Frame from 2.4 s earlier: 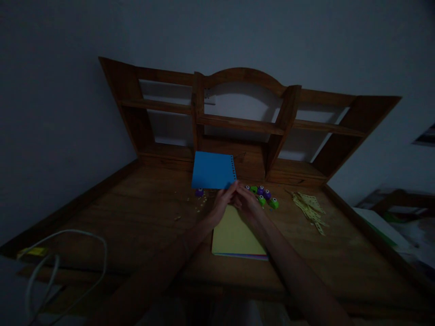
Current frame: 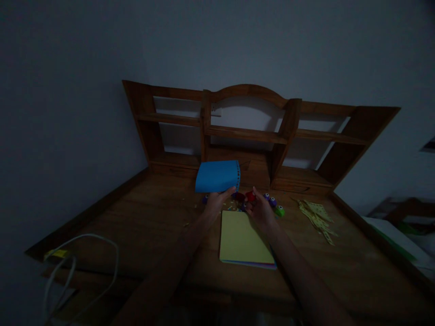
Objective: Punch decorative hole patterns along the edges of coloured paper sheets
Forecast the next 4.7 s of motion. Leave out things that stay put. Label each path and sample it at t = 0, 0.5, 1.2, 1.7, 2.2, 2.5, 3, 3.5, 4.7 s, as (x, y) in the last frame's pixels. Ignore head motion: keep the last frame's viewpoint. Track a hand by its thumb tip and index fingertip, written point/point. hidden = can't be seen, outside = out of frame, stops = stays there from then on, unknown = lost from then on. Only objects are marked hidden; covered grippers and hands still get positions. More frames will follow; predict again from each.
blue paper sheet: (218, 177) (221, 174) (193, 173) (194, 172) (191, 174) (196, 174) (226, 182) (235, 176) (233, 178)
red craft punch: (250, 197) (250, 198) (247, 199) (247, 200) (244, 201) (244, 202) (251, 200) (263, 195) (260, 193)
left hand: (234, 189)/(231, 183) (229, 187)/(234, 191) (215, 178)/(215, 189) (216, 177)/(219, 185) (215, 177)/(220, 185) (220, 178)/(226, 188) (244, 196)/(242, 206) (225, 183)/(226, 183) (235, 192)/(229, 184)
right hand: (254, 188)/(250, 195) (252, 190)/(249, 196) (250, 192)/(246, 197) (249, 192)/(245, 197) (247, 194)/(243, 197) (247, 197)/(242, 194) (249, 192)/(247, 194) (256, 189)/(256, 191) (261, 186)/(259, 183)

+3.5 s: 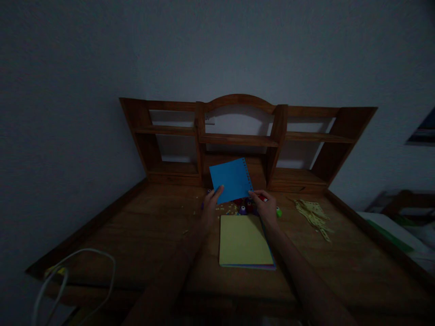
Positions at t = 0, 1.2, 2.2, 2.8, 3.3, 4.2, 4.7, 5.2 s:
left hand: (222, 188)/(223, 188) (231, 197)/(226, 189) (227, 193)/(225, 196) (227, 193)/(225, 196) (228, 194)/(225, 197) (227, 194)/(224, 193) unknown
right hand: (251, 192)/(252, 194) (256, 189)/(255, 186) (249, 194)/(251, 189) (248, 196)/(250, 190) stops

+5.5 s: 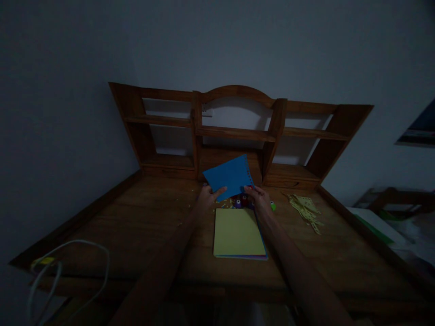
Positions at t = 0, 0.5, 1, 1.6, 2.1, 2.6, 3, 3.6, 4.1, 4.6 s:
blue paper sheet: (229, 177) (225, 176) (227, 173) (223, 177) (220, 175) (221, 174) (223, 175) (228, 178) stops
left hand: (226, 189)/(223, 189) (226, 190)/(222, 183) (225, 189)/(224, 192) (222, 186)/(217, 178) (219, 183)/(212, 175) (219, 184)/(214, 177) (226, 189)/(218, 178) (224, 191)/(219, 184) stops
right hand: (246, 188)/(245, 187) (244, 190)/(243, 187) (245, 188)/(244, 186) (243, 190)/(243, 189) (243, 190)/(241, 187) (241, 191)/(240, 187) stops

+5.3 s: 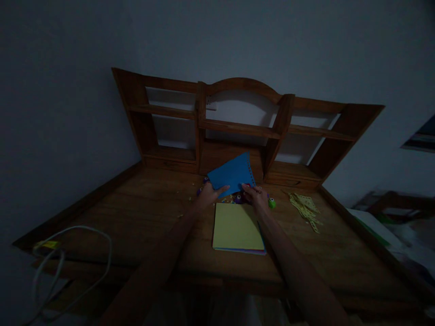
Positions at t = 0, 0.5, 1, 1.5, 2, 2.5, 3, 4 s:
blue paper sheet: (232, 175) (232, 169) (229, 166) (216, 158) (205, 159) (204, 160) (204, 159) (226, 167)
red craft punch: (248, 188) (248, 188) (241, 188) (240, 189) (249, 188) (249, 187) (238, 195) (235, 197)
left hand: (228, 187)/(225, 182) (230, 187)/(230, 185) (229, 185)/(228, 187) (221, 176)/(221, 183) (215, 174)/(216, 180) (214, 173)/(216, 180) (215, 174)/(216, 180) (221, 181)/(222, 188)
right hand: (243, 186)/(245, 191) (245, 185)/(246, 189) (237, 188)/(238, 188) (242, 184)/(235, 186) (252, 181)/(246, 189) (253, 178)/(243, 191) (239, 187)/(232, 198) (236, 188)/(226, 196)

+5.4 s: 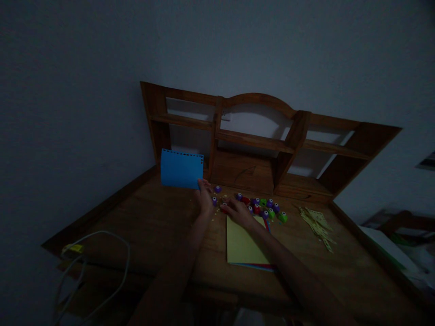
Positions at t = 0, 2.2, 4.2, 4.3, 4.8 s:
blue paper sheet: (182, 169) (220, 173) (223, 180) (230, 178) (251, 186)
purple craft punch: hidden (276, 198) (276, 202) (274, 205) (261, 206)
left hand: (200, 179)/(208, 184) (230, 189)/(234, 199) (239, 194)/(241, 201) (241, 196)/(243, 204) (248, 203)/(250, 213)
right hand: (223, 206)/(224, 207) (277, 202)/(277, 197) (280, 202)/(275, 202) (271, 205)/(270, 205) (263, 211)/(261, 211)

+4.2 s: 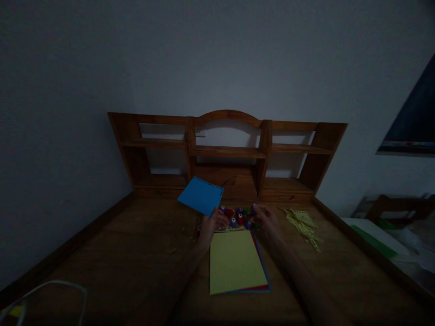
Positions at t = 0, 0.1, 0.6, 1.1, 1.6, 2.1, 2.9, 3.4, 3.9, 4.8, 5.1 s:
blue paper sheet: (201, 196) (208, 193) (231, 196) (228, 195) (226, 195) (213, 193) (221, 195) (224, 196) (225, 197) (230, 200) (230, 199)
purple craft punch: (255, 209) (254, 213) (242, 216) (244, 218) (242, 218) (252, 209) (246, 213) stops
left hand: (218, 208)/(223, 215) (221, 209)/(225, 217) (229, 215)/(234, 226) (227, 213)/(231, 224) (225, 213)/(229, 224) (229, 212)/(234, 215) (232, 216)/(232, 226) (233, 218)/(233, 224) (233, 217)/(232, 226) (235, 222)/(234, 228) (235, 222)/(233, 228)
right hand: (258, 208)/(256, 208) (250, 213)/(251, 213) (244, 221)/(244, 221) (245, 219)/(245, 220) (243, 221)/(243, 221) (253, 209)/(253, 209) (245, 220)/(246, 210) (245, 219)/(246, 211) (245, 219)/(246, 211) (246, 218)/(247, 215) (246, 218)/(248, 216)

